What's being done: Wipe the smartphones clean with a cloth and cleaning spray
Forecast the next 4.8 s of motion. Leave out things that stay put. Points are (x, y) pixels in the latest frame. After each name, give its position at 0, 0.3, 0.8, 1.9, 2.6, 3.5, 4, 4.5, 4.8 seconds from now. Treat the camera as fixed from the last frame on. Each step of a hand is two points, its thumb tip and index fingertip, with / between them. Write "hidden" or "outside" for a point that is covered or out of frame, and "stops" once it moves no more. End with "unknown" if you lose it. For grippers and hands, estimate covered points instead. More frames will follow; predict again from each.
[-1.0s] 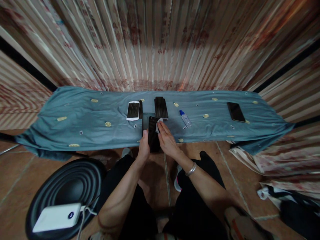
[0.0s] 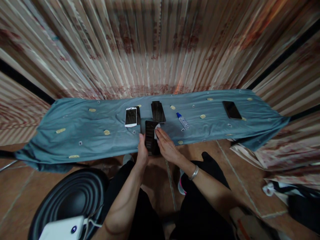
small white cleaning cloth: (157, 130) (156, 132) (157, 130) (153, 135) (152, 136) (151, 137) (151, 139) (149, 141) (152, 136)
right hand: (158, 141)/(154, 129) (158, 144)/(152, 132) (159, 142)/(151, 130) (156, 148)/(147, 136) (155, 150)/(147, 139) (154, 152)/(146, 140) (153, 153)/(144, 143) (152, 156)/(142, 146) (154, 151)/(146, 140)

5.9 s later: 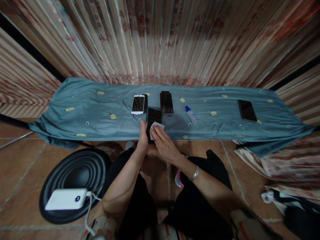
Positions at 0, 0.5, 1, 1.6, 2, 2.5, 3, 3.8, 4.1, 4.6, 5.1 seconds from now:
black smartphone with dark blue back: (154, 124) (155, 125) (154, 124) (148, 123) (148, 123) (149, 125) (144, 122) (155, 125) (160, 129) (163, 133) (160, 134)
small white cleaning cloth: (157, 127) (157, 125) (158, 126) (155, 131) (153, 135) (147, 135) (151, 132) (163, 125) (168, 119) (167, 117) (161, 121)
left hand: (142, 121)/(156, 119) (143, 120)/(157, 118) (143, 120)/(156, 117) (134, 117)/(150, 116) (133, 117)/(150, 117) (134, 119)/(151, 117) (127, 118)/(145, 116) (140, 119)/(155, 118) (147, 122)/(160, 119) (155, 124)/(167, 122) (154, 124)/(164, 121)
right hand: (157, 141)/(150, 130) (160, 138)/(153, 126) (161, 138)/(153, 127) (159, 143)/(150, 131) (156, 140)/(148, 134) (150, 143)/(141, 136) (155, 139)/(146, 133) (165, 127)/(159, 120) (170, 122)/(166, 115) (169, 121)/(164, 114) (163, 126)/(156, 121)

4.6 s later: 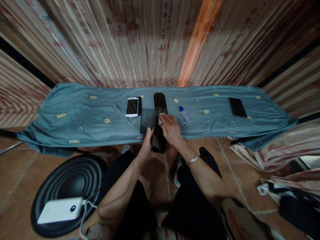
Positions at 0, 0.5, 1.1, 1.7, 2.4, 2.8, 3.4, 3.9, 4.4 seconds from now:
black smartphone with dark blue back: (158, 135) (155, 135) (154, 130) (151, 129) (152, 130) (155, 131) (157, 130) (155, 132) (157, 136)
small white cleaning cloth: (161, 119) (155, 122) (147, 133) (145, 138) (164, 127) (167, 129) (167, 128) (155, 120) (159, 116)
left hand: (150, 126)/(161, 123) (148, 126)/(159, 122) (140, 127)/(155, 127) (136, 124)/(150, 122) (140, 123)/(152, 122) (149, 124)/(154, 126) (163, 138)/(151, 122) (156, 129)/(156, 126) (158, 133)/(161, 133)
right hand: (164, 122)/(158, 116) (157, 128)/(150, 123) (150, 142)/(142, 138) (149, 146)/(140, 140) (162, 122)/(160, 125) (162, 122)/(163, 125) (162, 122)/(162, 128) (159, 130)/(151, 121) (160, 127)/(156, 114)

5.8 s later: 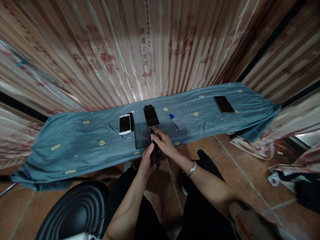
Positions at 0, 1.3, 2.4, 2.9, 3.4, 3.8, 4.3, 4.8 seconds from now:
black smartphone with dark blue back: (154, 148) (153, 148) (152, 145) (153, 145) (149, 145) (154, 146) (151, 142) (149, 140)
small white cleaning cloth: (153, 133) (148, 126) (148, 123) (150, 123) (144, 129) (150, 125) (153, 127) (152, 132)
left hand: (154, 142)/(158, 141) (148, 141)/(152, 135) (149, 136)/(154, 135) (152, 137)/(155, 136) (146, 136)/(149, 133) (153, 137)/(158, 137) (148, 136)/(154, 135) (145, 135)/(151, 135)
right hand: (150, 135)/(150, 127) (149, 136)/(146, 125) (151, 136)/(146, 125) (152, 136)/(147, 125) (148, 143)/(142, 133) (152, 136)/(148, 125) (155, 132)/(151, 125) (155, 133)/(150, 130)

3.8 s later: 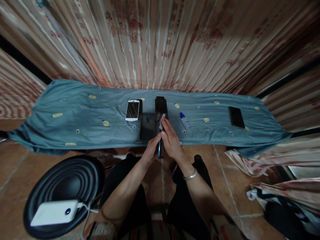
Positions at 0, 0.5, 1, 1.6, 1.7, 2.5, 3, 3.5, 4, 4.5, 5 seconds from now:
black smartphone with dark blue back: (160, 141) (158, 137) (157, 135) (154, 134) (156, 135) (158, 137) (155, 135) (155, 135) (157, 139) (153, 135) hidden
small white cleaning cloth: (162, 120) (164, 122) (161, 127) (160, 126) (162, 124) (161, 123) (160, 124) (159, 126) (158, 124) (154, 127) (152, 136)
left hand: (162, 133)/(166, 134) (157, 131)/(162, 131) (154, 128)/(159, 130) (151, 128)/(157, 128) (152, 129)/(158, 129) (154, 130)/(160, 129) (149, 127)/(157, 126) (149, 127)/(158, 126) (155, 130)/(161, 129) (152, 128)/(156, 128) unknown
right hand: (162, 132)/(160, 119) (166, 128)/(162, 120) (166, 129)/(158, 124) (161, 134)/(156, 127) (162, 133)/(157, 125) (164, 132)/(157, 124) (164, 132)/(157, 127) (161, 135)/(155, 128) (160, 135)/(153, 127) (160, 138)/(150, 132) (158, 145)/(149, 142)

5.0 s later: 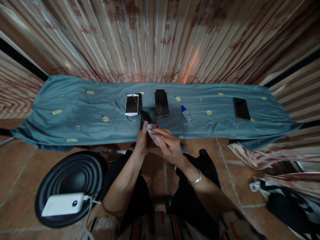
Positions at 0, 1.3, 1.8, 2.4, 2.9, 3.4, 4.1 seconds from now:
black smartphone with dark blue back: hidden (152, 126) (157, 128) (153, 127) (159, 132) (156, 130) (152, 127)
small white cleaning cloth: (151, 130) (163, 132) (165, 132) (159, 124) (163, 119) (158, 122) (154, 127)
right hand: (158, 139)/(148, 136) (165, 128)/(159, 129) (168, 125)/(162, 125) (160, 134)/(154, 128) (164, 130)/(159, 120) (161, 134)/(154, 125) (162, 137)/(151, 131)

